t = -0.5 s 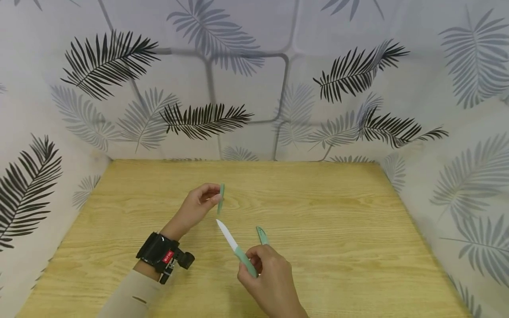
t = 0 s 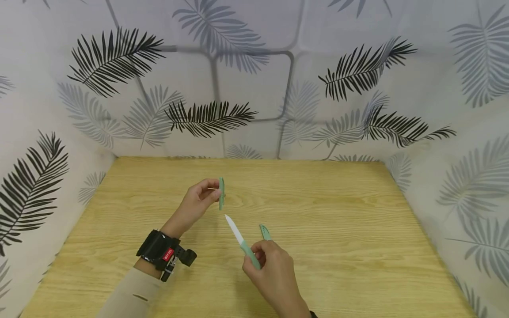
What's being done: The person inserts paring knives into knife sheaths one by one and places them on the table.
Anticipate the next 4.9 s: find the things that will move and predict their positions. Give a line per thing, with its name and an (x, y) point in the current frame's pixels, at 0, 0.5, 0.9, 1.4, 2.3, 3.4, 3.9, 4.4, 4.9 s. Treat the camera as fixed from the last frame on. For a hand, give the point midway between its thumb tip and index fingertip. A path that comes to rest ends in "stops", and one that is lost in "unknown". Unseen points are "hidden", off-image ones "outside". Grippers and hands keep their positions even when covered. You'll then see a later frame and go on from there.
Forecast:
mint green knife sheath: (222, 193) (223, 192) (223, 193) (224, 196) (228, 200) (235, 207) (238, 212) (242, 216) (244, 218)
left hand: (227, 185) (227, 185) (227, 186) (228, 190) (232, 194) (237, 200) (241, 205) (245, 212) (247, 213)

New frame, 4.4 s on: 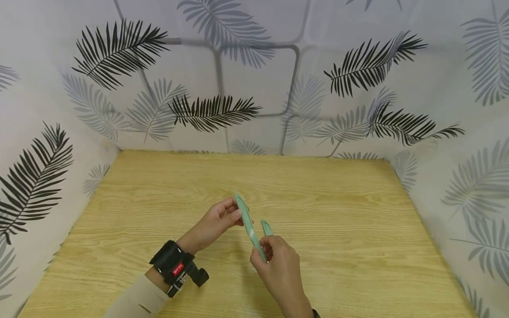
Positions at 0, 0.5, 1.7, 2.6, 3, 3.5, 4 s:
paring knife with mint green handle: (253, 236) (253, 234) (255, 233) (305, 234) (309, 245) (305, 249) (303, 251)
mint green knife sheath: (244, 212) (246, 213) (248, 211) (300, 213) (303, 225) (299, 230) (297, 234)
left hand: (247, 208) (249, 208) (244, 199) (220, 194) (221, 196) (222, 197) (224, 199)
right hand: (259, 241) (259, 240) (260, 236) (303, 238) (307, 247) (305, 250) (304, 252)

